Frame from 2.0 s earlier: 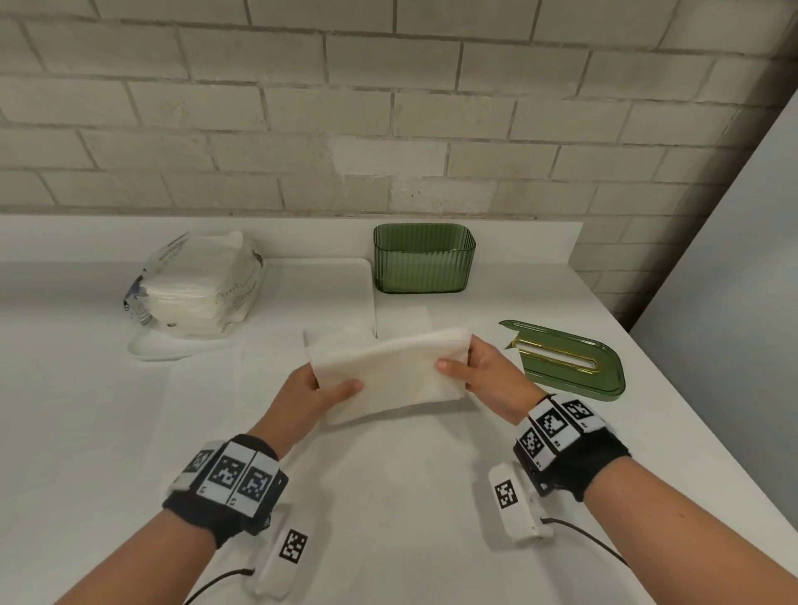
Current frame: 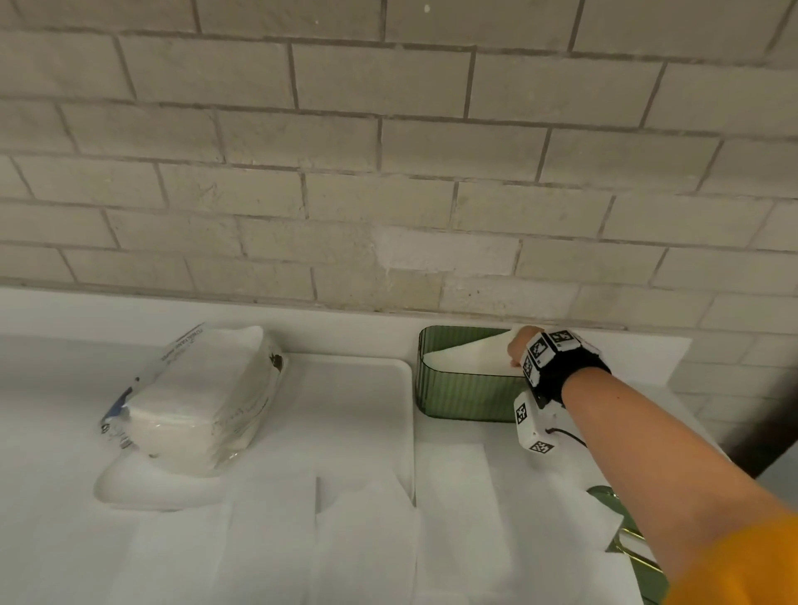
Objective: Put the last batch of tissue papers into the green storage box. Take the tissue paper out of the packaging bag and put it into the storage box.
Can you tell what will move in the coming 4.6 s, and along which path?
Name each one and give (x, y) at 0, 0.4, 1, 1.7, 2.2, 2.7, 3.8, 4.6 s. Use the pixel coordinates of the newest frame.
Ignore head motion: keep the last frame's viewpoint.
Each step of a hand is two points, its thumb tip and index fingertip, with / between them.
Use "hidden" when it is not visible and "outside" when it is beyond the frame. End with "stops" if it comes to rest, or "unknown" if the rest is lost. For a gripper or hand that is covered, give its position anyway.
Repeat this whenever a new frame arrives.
bunch of loose white tissues: (459, 505) (459, 505) (459, 505) (450, 481) (497, 448) (538, 435) (518, 490) (440, 586)

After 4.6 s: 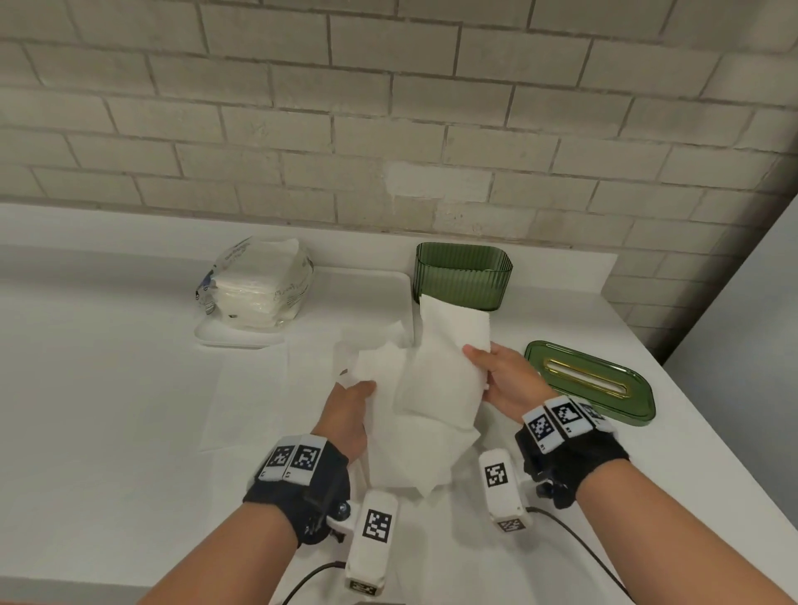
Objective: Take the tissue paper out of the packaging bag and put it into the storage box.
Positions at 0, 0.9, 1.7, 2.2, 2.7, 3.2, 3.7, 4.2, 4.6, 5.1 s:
bunch of loose white tissues: (430, 393) (442, 366) (403, 371) (400, 345) (414, 366) (410, 375) (361, 383) (326, 388) (293, 407) (302, 399)
left hand: (377, 386)/(380, 369) (352, 354)/(366, 353) (364, 347)/(391, 342) (335, 345)/(370, 360) (371, 342)/(390, 341) (404, 363)/(409, 352) (339, 376)/(347, 371) (303, 374)/(302, 380) (265, 400)/(270, 398) (273, 392)/(278, 392)
right hand: (463, 348)/(453, 347) (467, 344)/(460, 332) (418, 350)/(410, 343) (425, 325)/(413, 313) (447, 331)/(442, 331) (430, 326)/(424, 343) (515, 412)/(550, 407) (443, 343)/(451, 348) (410, 369)/(427, 349) (434, 315)/(439, 310)

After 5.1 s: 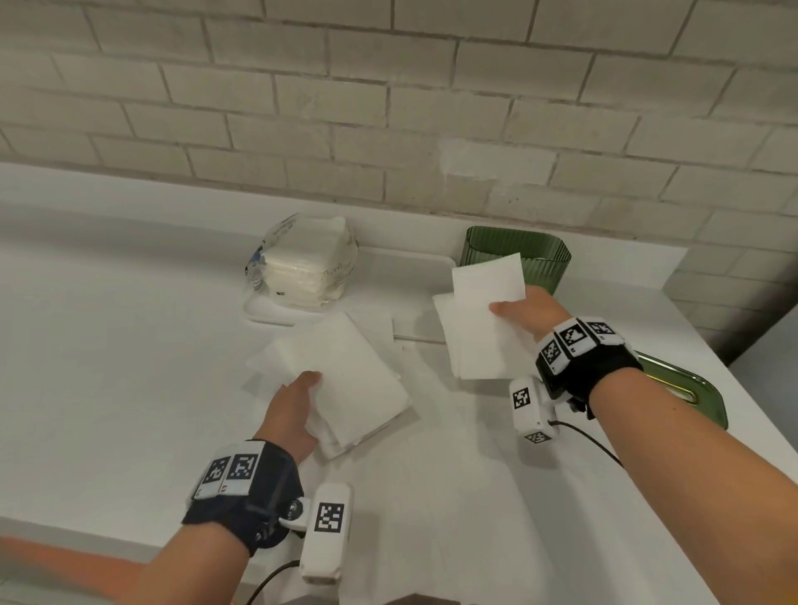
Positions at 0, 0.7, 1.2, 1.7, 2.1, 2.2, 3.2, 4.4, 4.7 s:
bunch of loose white tissues: (345, 380) (393, 370) (304, 373) (317, 385) (307, 385) (302, 388) (320, 362) (420, 339) (425, 337)
left hand: (323, 374)/(326, 373) (384, 361)/(388, 354) (285, 374)/(282, 362) (297, 383)/(298, 371) (288, 380)/(287, 373) (281, 383)/(279, 376) (306, 352)/(308, 348) (395, 318)/(411, 325) (398, 316)/(410, 323)
right hand: (489, 305)/(493, 300) (392, 341)/(405, 344) (381, 464)/(416, 442) (432, 411)/(441, 403) (462, 325)/(456, 328) (444, 319)/(439, 328) (413, 277)/(411, 265) (585, 220)/(580, 212) (533, 237)/(527, 228)

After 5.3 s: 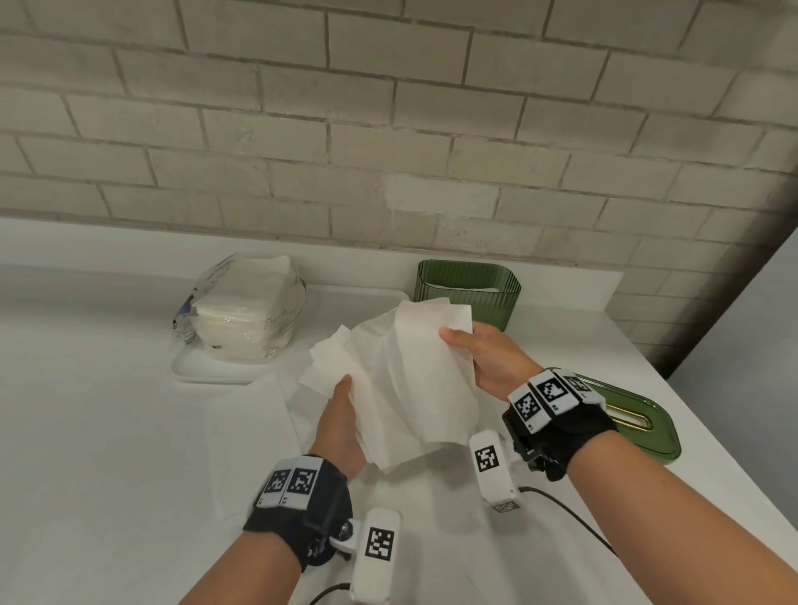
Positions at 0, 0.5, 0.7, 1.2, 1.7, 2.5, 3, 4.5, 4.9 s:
bunch of loose white tissues: (399, 384) (365, 392) (345, 402) (365, 381) (373, 390) (395, 388) (406, 379) (480, 412) (473, 402)
left hand: (355, 376)/(370, 378) (320, 388)/(322, 393) (314, 386)/(313, 386) (311, 382)/(310, 386) (321, 361)/(353, 358) (400, 396)/(391, 371) (420, 388)/(408, 364) (450, 422)/(451, 401) (445, 409)/(442, 398)
right hand: (440, 333)/(429, 330) (439, 317)/(437, 314) (436, 295)/(446, 298) (402, 292)/(423, 296) (379, 335)/(391, 347) (412, 408)/(402, 372) (409, 387)/(400, 354) (516, 426)/(512, 396) (511, 421)/(509, 386)

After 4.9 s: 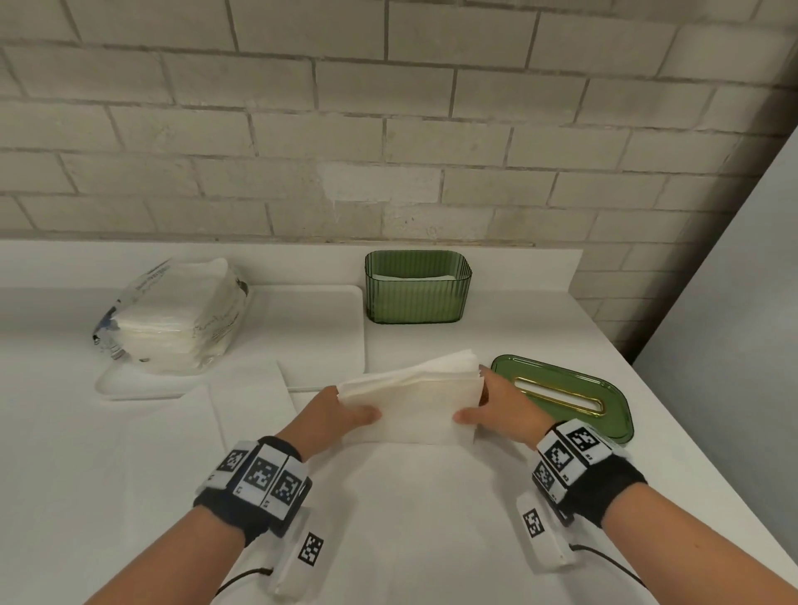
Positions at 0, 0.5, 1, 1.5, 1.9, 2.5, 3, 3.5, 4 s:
bunch of loose white tissues: (411, 399) (421, 370) (413, 384) (419, 367) (433, 371) (435, 399) (441, 371) (449, 390) (449, 379)
left hand: (380, 410)/(379, 398) (403, 331)/(382, 303) (422, 375)/(412, 359) (420, 359)/(413, 347) (412, 370)/(403, 351) (405, 398)/(404, 384) (433, 347)/(427, 327) (456, 381)/(456, 368) (463, 380)/(445, 348)
right hand: (450, 417)/(450, 380) (426, 357)/(423, 342) (403, 394)/(401, 366) (428, 364)/(444, 303) (466, 359)/(461, 335) (468, 402)/(469, 384) (444, 369)/(438, 349) (449, 394)/(442, 364) (442, 384)/(440, 364)

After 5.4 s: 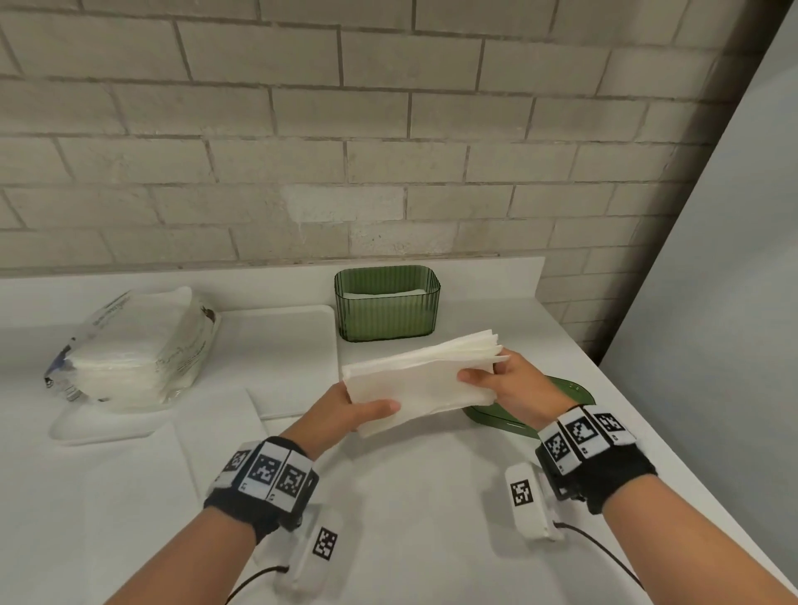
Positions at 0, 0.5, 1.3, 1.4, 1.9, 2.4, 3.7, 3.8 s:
bunch of loose white tissues: (421, 382) (426, 405) (418, 384) (417, 382) (423, 375) (425, 395) (428, 385) (425, 382)
left hand: (405, 404)/(399, 379) (399, 414)/(396, 407) (393, 388)/(387, 376) (401, 391)/(394, 376) (412, 349)/(409, 330) (420, 368)/(384, 340) (429, 387)/(402, 360) (432, 385)/(409, 351)
right hand: (456, 375)/(448, 351) (456, 406)/(462, 390) (454, 391)/(449, 365) (443, 389)/(439, 361) (428, 368)/(423, 344) (432, 384)/(426, 363) (434, 405)/(430, 378) (432, 399)/(430, 373)

